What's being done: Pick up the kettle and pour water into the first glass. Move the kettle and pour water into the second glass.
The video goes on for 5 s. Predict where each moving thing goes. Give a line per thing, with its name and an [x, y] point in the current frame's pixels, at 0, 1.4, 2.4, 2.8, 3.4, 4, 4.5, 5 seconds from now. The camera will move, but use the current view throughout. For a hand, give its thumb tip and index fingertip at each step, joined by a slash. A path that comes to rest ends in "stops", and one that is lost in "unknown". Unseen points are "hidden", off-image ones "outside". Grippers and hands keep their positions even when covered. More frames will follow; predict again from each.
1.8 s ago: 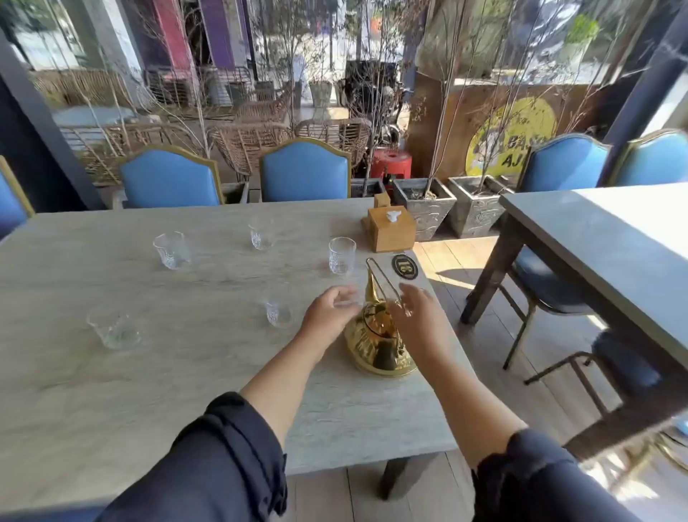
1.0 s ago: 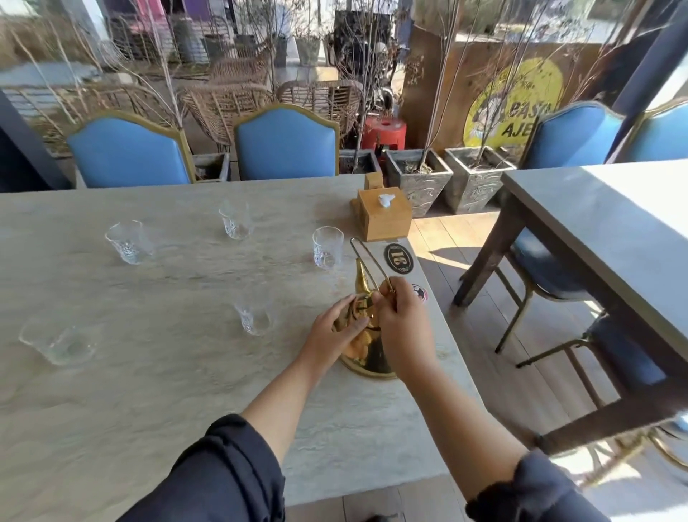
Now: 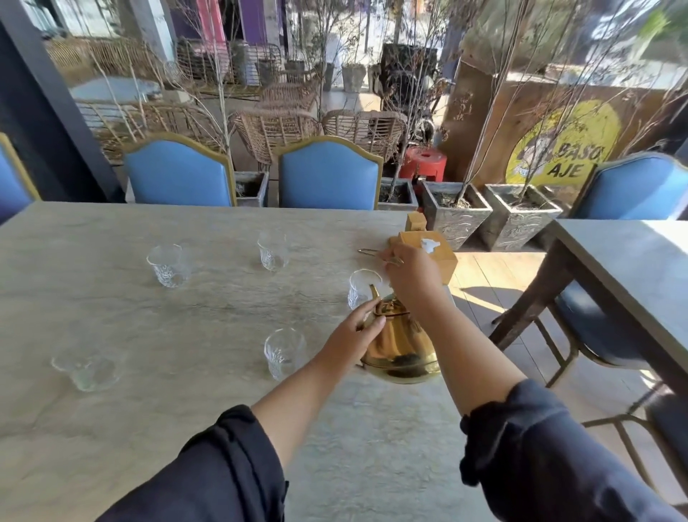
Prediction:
gold metal kettle: [399, 341] [394, 344] [403, 347] [411, 354] [318, 291] [259, 263] [262, 272] [267, 269]
left hand: [386, 318]/[381, 298] [379, 320]/[378, 299] [387, 323]/[385, 301] [398, 332]/[397, 305] [309, 273]/[305, 249] [255, 251]/[260, 238] [258, 257]/[261, 244] [261, 254]/[264, 242]
right hand: [395, 263]/[380, 253] [392, 260]/[375, 257] [401, 266]/[385, 258] [409, 281]/[399, 270] [320, 219]/[315, 218] [259, 202]/[255, 200] [262, 211]/[256, 209] [264, 206]/[259, 206]

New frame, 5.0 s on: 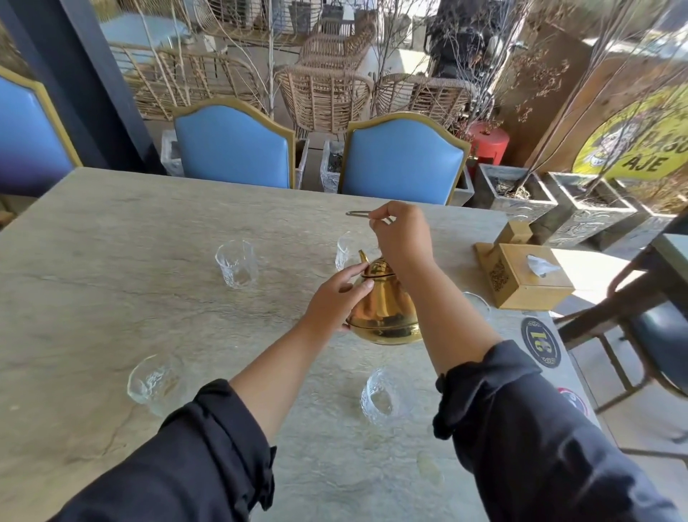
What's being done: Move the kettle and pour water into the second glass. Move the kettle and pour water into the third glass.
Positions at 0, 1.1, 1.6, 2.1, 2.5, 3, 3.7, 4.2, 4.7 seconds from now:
gold metal kettle: [384, 303] [388, 304] [393, 302] [397, 309] [397, 313] [313, 315] [264, 302] stops
left hand: [372, 280]/[370, 260] [375, 278]/[370, 257] [380, 277]/[374, 257] [387, 286]/[381, 263] [385, 296]/[378, 269] [299, 296]/[291, 270] [244, 284]/[239, 262] stops
right hand: [379, 219]/[370, 216] [377, 215]/[370, 215] [382, 214]/[372, 215] [398, 232]/[388, 228] [401, 246]/[394, 244] [306, 246]/[300, 242] [233, 221]/[226, 223] [227, 225]/[221, 227] [227, 224]/[219, 226]

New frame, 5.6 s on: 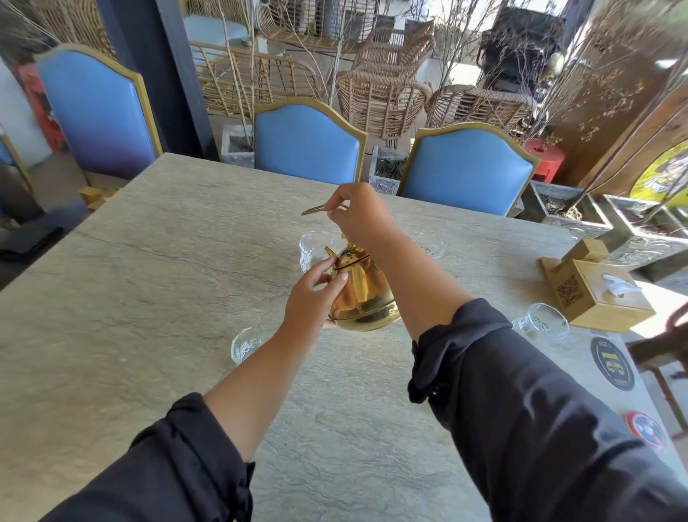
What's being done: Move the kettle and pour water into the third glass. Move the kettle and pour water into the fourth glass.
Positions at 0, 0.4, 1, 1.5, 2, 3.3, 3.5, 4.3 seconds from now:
gold metal kettle: [361, 290] [360, 290] [355, 303] [370, 340] [357, 444] [304, 476] [303, 481] [303, 483]
left hand: [346, 272]/[337, 252] [345, 272]/[338, 253] [342, 285]/[338, 261] [350, 329]/[345, 301] [340, 427]/[320, 381] [271, 456]/[263, 408] [271, 458]/[261, 417] [271, 458]/[257, 424]
right hand: [336, 209]/[328, 212] [334, 209]/[325, 212] [346, 226]/[337, 224] [372, 270]/[365, 267] [337, 350]/[331, 350] [244, 362]/[238, 359] stops

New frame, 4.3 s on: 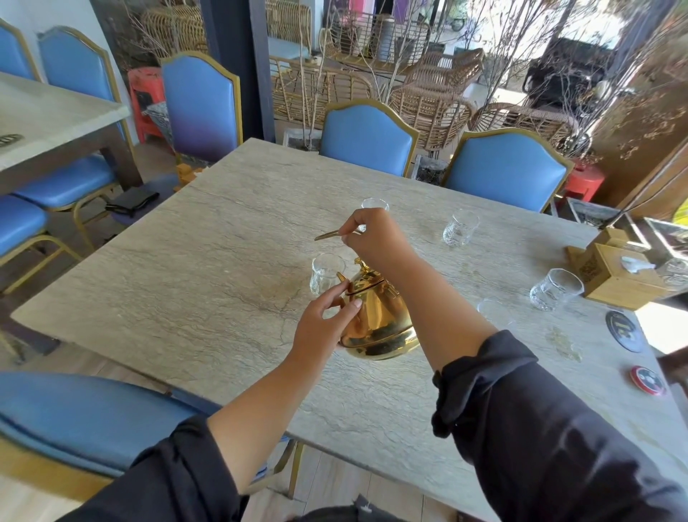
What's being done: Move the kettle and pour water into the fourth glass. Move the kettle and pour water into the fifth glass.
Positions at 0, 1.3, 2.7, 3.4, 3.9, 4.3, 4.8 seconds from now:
gold metal kettle: [377, 315] [371, 331] [574, 410] [579, 403] [583, 404] [574, 399] [574, 401]
left hand: [359, 295]/[352, 274] [357, 320]/[353, 290] [566, 382]/[559, 351] [563, 376]/[567, 353] [570, 382]/[576, 349] [569, 378]/[569, 344] [573, 381]/[570, 345]
right hand: [347, 234]/[341, 234] [374, 262]/[367, 259] [579, 309]/[571, 306] [572, 298]/[563, 300] [570, 298]/[562, 299] [565, 294]/[552, 295] [567, 293]/[552, 295]

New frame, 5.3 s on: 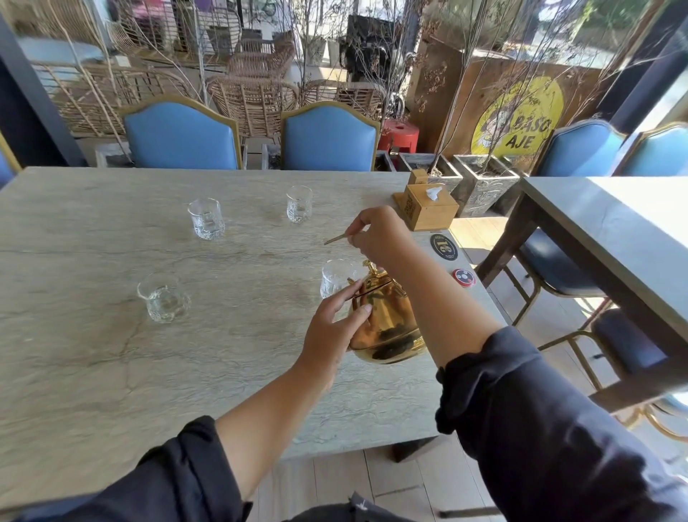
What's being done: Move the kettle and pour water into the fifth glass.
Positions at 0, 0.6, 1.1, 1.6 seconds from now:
gold metal kettle: [385, 320] [391, 325] [427, 329] [458, 313]
left hand: [369, 303]/[367, 276] [379, 312]/[375, 280] [412, 327]/[411, 294] [437, 319]/[438, 286]
right hand: [358, 232]/[349, 239] [369, 241]/[364, 244] [431, 273]/[431, 271] [467, 281]/[479, 283]

